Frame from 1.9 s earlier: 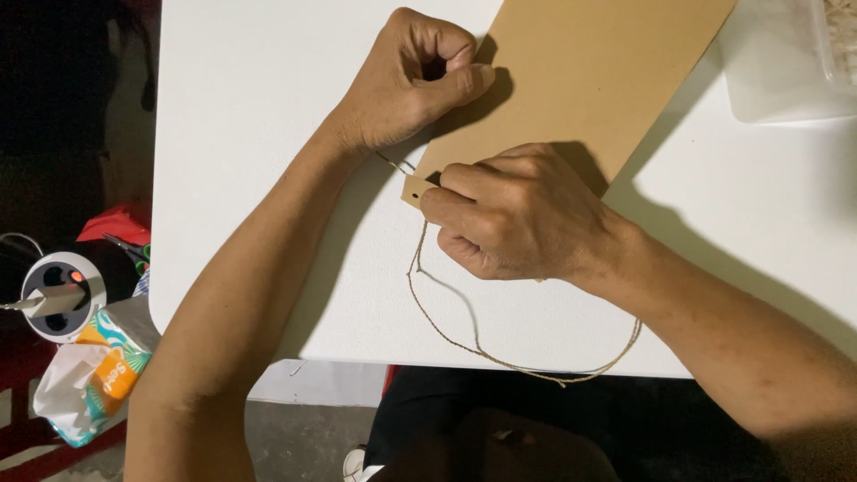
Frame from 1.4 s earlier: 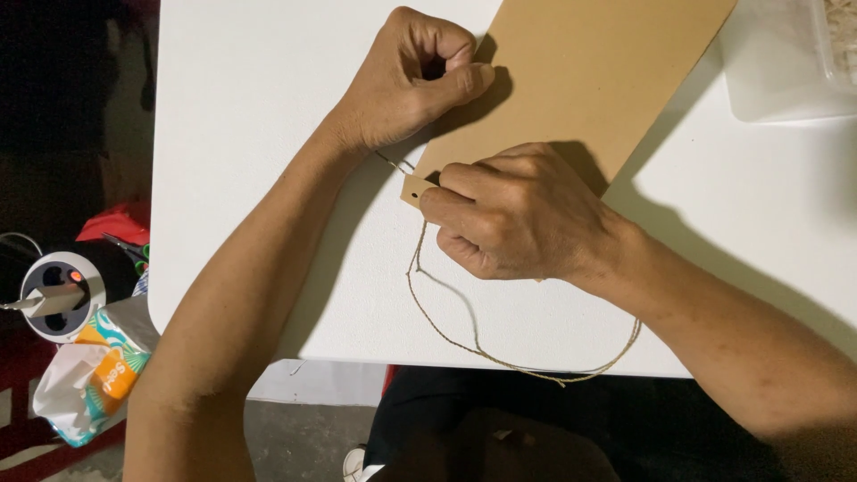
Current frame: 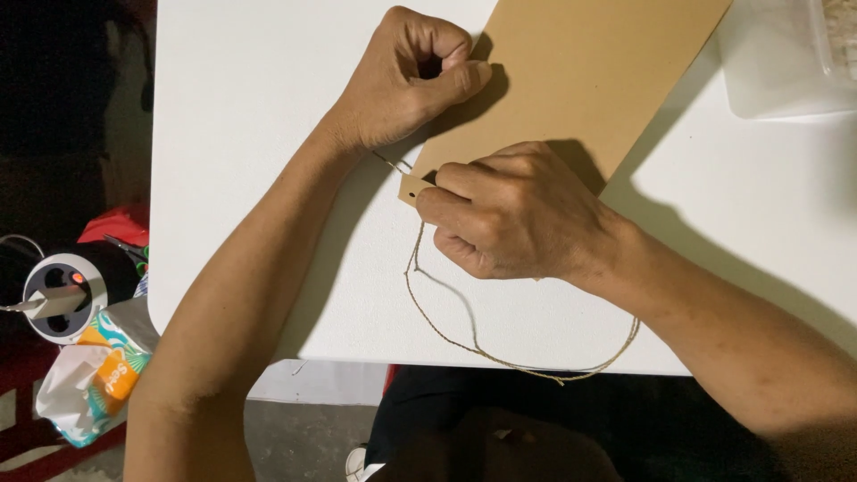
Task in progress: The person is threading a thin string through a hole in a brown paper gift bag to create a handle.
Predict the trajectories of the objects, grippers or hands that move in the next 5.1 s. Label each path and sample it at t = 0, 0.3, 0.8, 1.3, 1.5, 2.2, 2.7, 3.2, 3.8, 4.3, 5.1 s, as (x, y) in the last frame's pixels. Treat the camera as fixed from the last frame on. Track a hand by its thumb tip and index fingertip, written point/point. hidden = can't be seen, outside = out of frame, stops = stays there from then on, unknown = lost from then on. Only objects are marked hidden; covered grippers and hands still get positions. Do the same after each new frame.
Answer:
right hand: (435, 192)/(449, 210) (447, 197)/(456, 212) (451, 197)/(455, 213) (451, 198)/(455, 215) (453, 199)/(456, 216) (446, 199)/(449, 211) (446, 199)/(455, 216) (446, 198)/(455, 215) (446, 201)/(455, 215) stops

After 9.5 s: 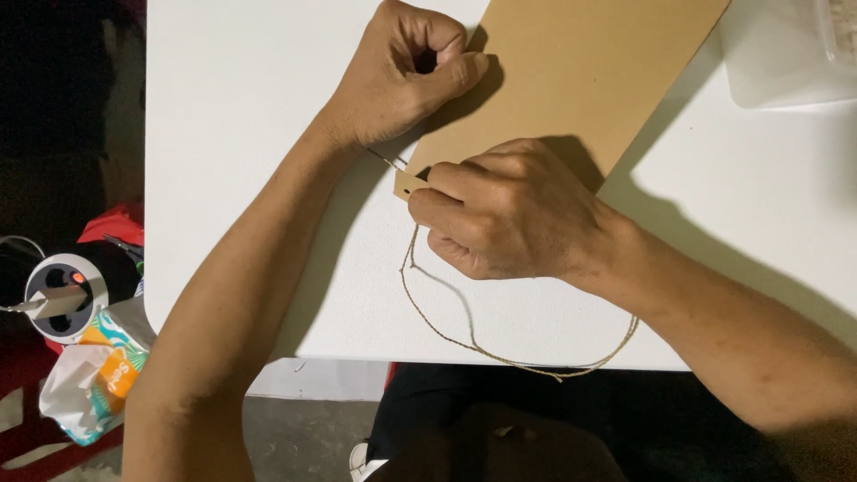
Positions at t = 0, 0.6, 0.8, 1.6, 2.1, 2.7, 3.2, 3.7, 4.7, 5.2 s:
brown paper gift bag: (580, 87) (580, 87) (580, 87) (580, 87) (580, 87) (580, 87) (580, 87) (580, 87) (580, 87) (578, 122)
thin twine string: (512, 364) (511, 364) (512, 364) (512, 362) (511, 363) (512, 363) (512, 365) (514, 367) (527, 374) (536, 374)
left hand: (488, 61)/(420, 91) (486, 61)/(418, 87) (488, 60)/(419, 87) (493, 61)/(418, 82) (495, 61)/(431, 82) (496, 64)/(429, 83) (496, 65)/(430, 91) (501, 66)/(432, 94) (429, 162)/(396, 156) (419, 194)/(407, 189)
right hand: (438, 196)/(447, 213) (439, 197)/(448, 212) (439, 196)/(448, 213) (442, 200)/(457, 216) (445, 208)/(457, 228) (445, 210)/(457, 228) (445, 208)/(457, 228) (464, 187)/(456, 218) (525, 106)/(492, 137) (534, 101)/(504, 125)

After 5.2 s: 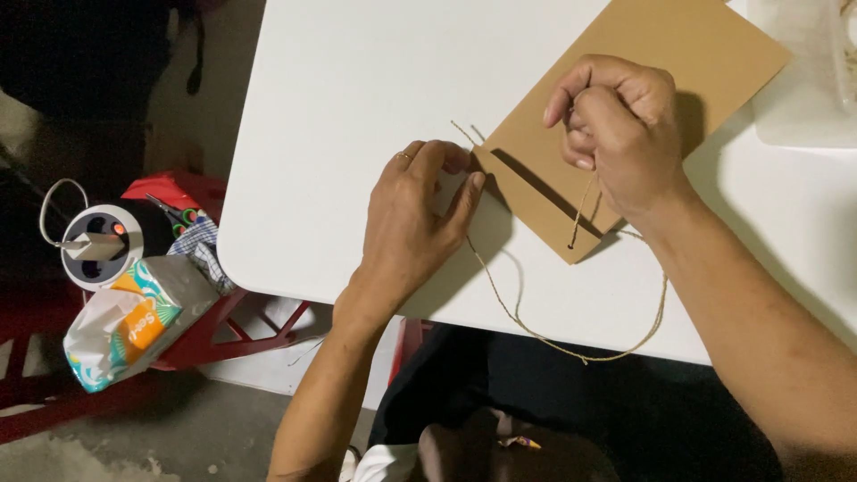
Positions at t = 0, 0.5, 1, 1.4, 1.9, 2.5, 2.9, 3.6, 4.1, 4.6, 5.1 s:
brown paper gift bag: (636, 120) (614, 132) (532, 226) (530, 220) (525, 198) (519, 212) (503, 217) (527, 210) (524, 225) (560, 226) (552, 220)
thin twine string: (560, 351) (597, 371) (554, 398) (523, 410) (557, 445) (539, 412) (543, 418) (565, 393) (550, 412) (581, 424) (585, 396)
left hand: (477, 178)/(465, 174) (486, 221)/(500, 200) (456, 341)/(453, 313) (458, 335)/(454, 313) (458, 320)/(471, 323) (488, 330)/(470, 359) (484, 335)/(463, 358) (490, 351)/(479, 349) (487, 343)/(465, 362) (489, 345)/(467, 359) (493, 331)/(468, 337)
right hand: (588, 112)/(561, 128) (574, 117)/(551, 139) (643, 388)/(632, 373) (544, 336)/(539, 340) (530, 321)/(529, 322) (536, 324)/(531, 327) (532, 320)/(528, 327) (534, 310)/(526, 310) (579, 319)/(574, 332) (602, 354)/(621, 320) (595, 321)/(610, 311)

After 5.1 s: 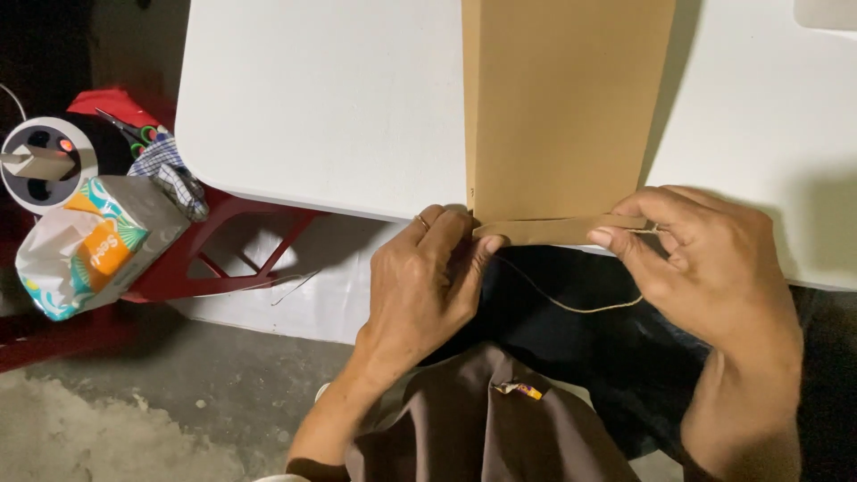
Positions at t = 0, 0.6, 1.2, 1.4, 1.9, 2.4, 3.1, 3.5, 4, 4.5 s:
brown paper gift bag: (565, 114) (567, 115) (594, 97) (588, 89) (570, 93) (567, 105) (569, 97) stops
thin twine string: (583, 311) (560, 369) (571, 366) (567, 355) (584, 387) (554, 345) (532, 333) stops
left hand: (494, 238)/(465, 249) (496, 236)/(510, 240) (496, 218)/(490, 171) (496, 209)/(488, 171) (476, 216)/(471, 183) (482, 215)/(476, 185) (493, 212)/(491, 193) (495, 210)/(493, 191) (502, 210)/(498, 190) (504, 211)/(500, 186)
right hand: (598, 235)/(614, 225) (585, 243)/(597, 239) (587, 225)/(614, 217) (622, 203)/(656, 183) (619, 195)/(644, 193) (748, 239)/(707, 255) (553, 226)/(558, 208) (543, 207)/(549, 224) (537, 209)/(542, 222) (541, 207)/(539, 223)

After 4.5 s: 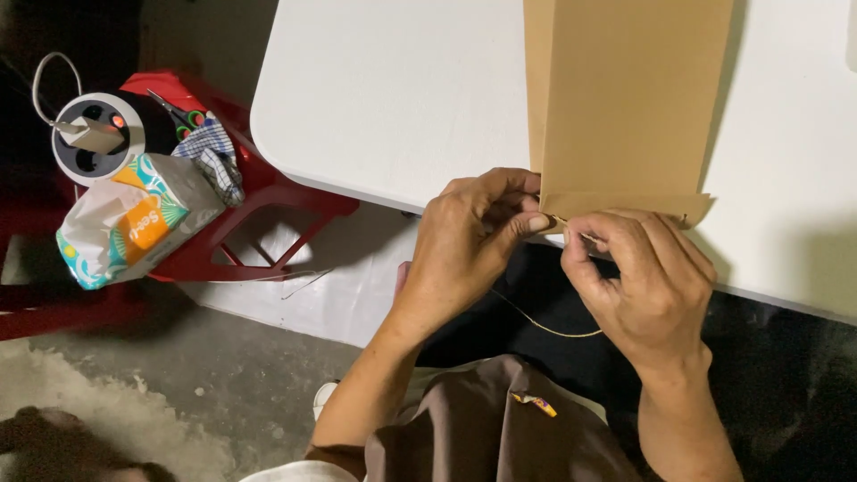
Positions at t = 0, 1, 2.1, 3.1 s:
thin twine string: (562, 335) (561, 330) (580, 332) (589, 337)
left hand: (548, 215)/(546, 192) (547, 217)/(561, 186) (573, 221)/(569, 209) (568, 216)/(558, 218)
right hand: (584, 215)/(580, 230) (592, 212)/(595, 213) (607, 206)/(605, 213) (621, 213)/(624, 220)

